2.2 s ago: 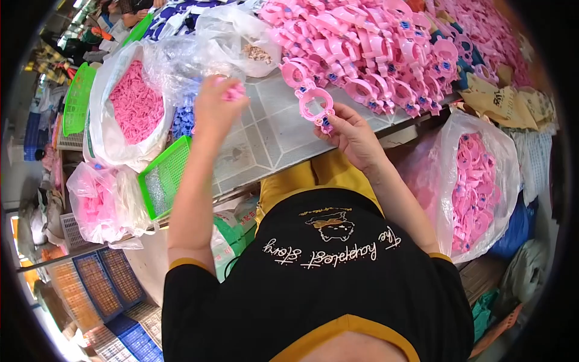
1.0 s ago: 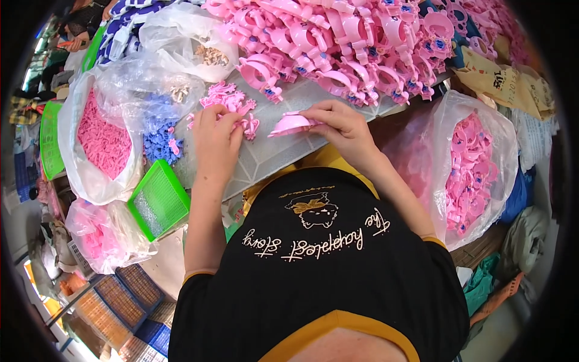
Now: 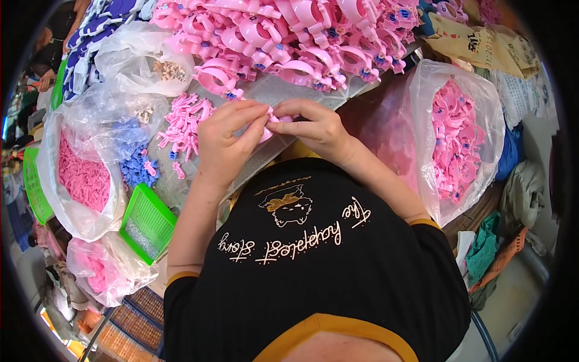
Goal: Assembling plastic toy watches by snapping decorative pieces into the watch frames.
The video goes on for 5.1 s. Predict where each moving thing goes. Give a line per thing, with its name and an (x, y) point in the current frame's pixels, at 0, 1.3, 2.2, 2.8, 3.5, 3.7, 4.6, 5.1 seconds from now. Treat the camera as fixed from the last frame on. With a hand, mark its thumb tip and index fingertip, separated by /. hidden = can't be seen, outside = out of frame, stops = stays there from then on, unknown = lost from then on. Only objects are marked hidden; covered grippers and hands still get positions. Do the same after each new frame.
pink toy watch frame: (271, 127) (265, 93) outside outside stops
pink toy watch frame: hidden hidden (475, 17) (450, 23) (414, 36) (338, 119) (254, 104) (257, 100)
blue decorative piece: hidden hidden hidden hidden hidden hidden (241, 127) (257, 124)
left hand: (261, 119)/(263, 106) (240, 114)/(231, 95) (266, 146)/(267, 138) (255, 149)/(256, 143) (148, 150)/(145, 142) (140, 165)/(139, 162) (231, 130)/(226, 126) (212, 120)/(208, 119)
right hand: (283, 129)/(271, 126) (284, 107)/(277, 91) outside (435, 2)/(437, 2) (449, 38)/(421, 30) (354, 98)/(325, 111) (254, 136)/(246, 90) (264, 121)/(254, 88)

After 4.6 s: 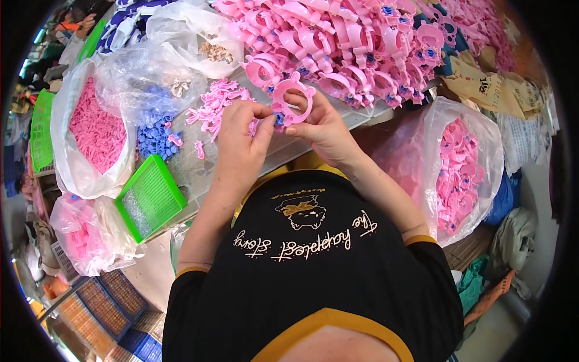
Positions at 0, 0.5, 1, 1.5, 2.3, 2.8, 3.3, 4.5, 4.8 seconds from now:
pink toy watch frame: (290, 103) (293, 101) (284, 114) (278, 115) (277, 110) stops
blue decorative piece: (279, 119) (292, 120) (288, 131) (284, 130) (283, 126) stops
left hand: (270, 118)/(265, 114) (253, 106)/(248, 104) (159, 68)/(162, 62) (186, 83)/(182, 83) (270, 128)/(268, 120) (271, 128)/(269, 120) (271, 128)/(270, 119) (223, 70)/(223, 64) (220, 55)/(220, 52)
right hand: (288, 129)/(287, 88) (300, 118)/(294, 89) (294, 130)/(284, 113) (292, 124)/(283, 110) (291, 125)/(284, 107) (292, 125)/(285, 106) (293, 123)/(286, 107) (296, 121)/(287, 106) (296, 119)/(287, 105)

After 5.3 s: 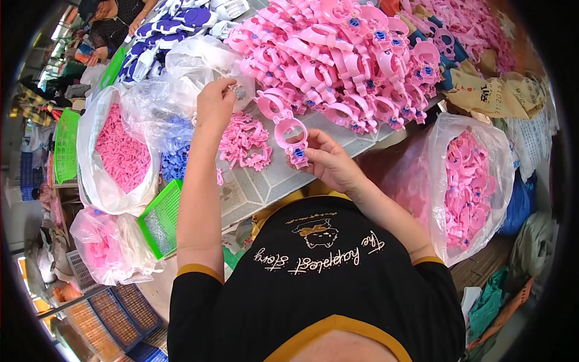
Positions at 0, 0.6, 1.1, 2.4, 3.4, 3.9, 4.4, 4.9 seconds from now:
pink toy watch frame: (292, 138) (292, 143) (302, 154) (317, 139) (303, 169) (297, 197) stops
small pink plastic clip: (219, 176) (219, 176) (219, 176) (219, 176) (251, 155) (291, 165) stops
left hand: (232, 91)/(232, 81) (286, 143)/(290, 136) (288, 147)/(292, 138) (184, 171)/(185, 163) (251, 160)/(250, 150) (278, 170)/(286, 158) (281, 169)/(285, 161) (285, 173)/(287, 165)
right hand: (306, 149)/(297, 136) (309, 142)/(292, 136) (311, 138)/(292, 144) (314, 155)/(314, 143) (308, 171)/(307, 156) (311, 192)/(305, 180) (308, 189)/(305, 182) (309, 185)/(300, 177)

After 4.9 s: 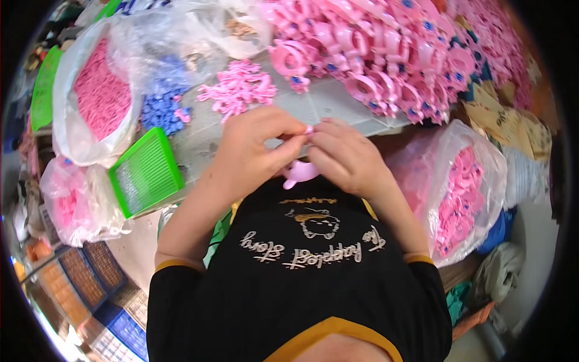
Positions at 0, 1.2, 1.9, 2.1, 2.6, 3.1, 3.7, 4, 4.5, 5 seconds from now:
pink toy watch frame: (301, 167) (307, 123) (293, 141) (285, 146) (296, 143) (291, 110) outside outside stops
small pink plastic clip: (308, 130) (305, 108) (296, 116) (294, 119) (298, 118) hidden hidden hidden hidden hidden
small pink plastic clip: (182, 116) hidden (200, 109) (223, 112) (309, 131) hidden hidden hidden hidden hidden
left hand: (297, 140)/(301, 130) (201, 113)/(200, 102) (211, 113)/(206, 105) (266, 123)/(271, 111) (293, 138)/(304, 124) (298, 118)/(301, 92) (285, 145)/(287, 138) (289, 148)/(290, 142) (295, 147)/(296, 141) (302, 161)/(303, 155)
right hand: (319, 159)/(313, 147) (329, 132)/(322, 115) (326, 136)/(315, 125) (317, 155)/(304, 144) (317, 153)/(305, 139) (332, 123)/(321, 107) outside outside outside (463, 35)/(463, 40)

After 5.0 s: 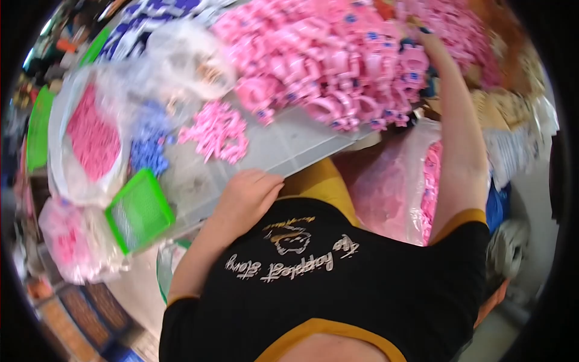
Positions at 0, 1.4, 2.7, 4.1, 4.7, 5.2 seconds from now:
pink toy watch frame: hidden (284, 142) (289, 132) (266, 135) stops
blue decorative piece: hidden hidden (289, 150) (273, 151) stops
left hand: (276, 185)/(277, 179) (168, 137)/(164, 129) (184, 143)/(177, 134) (177, 102)/(173, 98) (208, 123)/(205, 110) (257, 150)/(260, 138)
right hand: (417, 33)/(418, 38) (286, 143)/(281, 127) (292, 155)/(290, 117) (280, 147)/(268, 121) (280, 142)/(269, 120) (277, 146)/(270, 117)

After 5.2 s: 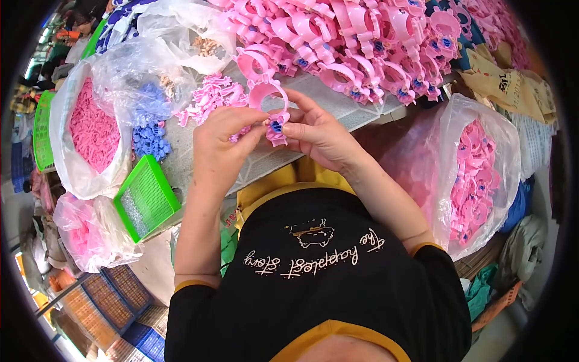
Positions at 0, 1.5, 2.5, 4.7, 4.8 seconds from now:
pink toy watch frame: (271, 107) (267, 108) (268, 106) (291, 127) (292, 126)
left hand: (261, 130)/(263, 116) (205, 45)/(202, 43) (204, 46)/(204, 41) (173, 133)/(173, 121) (165, 137)/(164, 126)
right hand: (284, 124)/(276, 90) (285, 118)/(275, 96) (289, 112)/(272, 99) (294, 137)/(285, 121) (294, 138)/(288, 123)

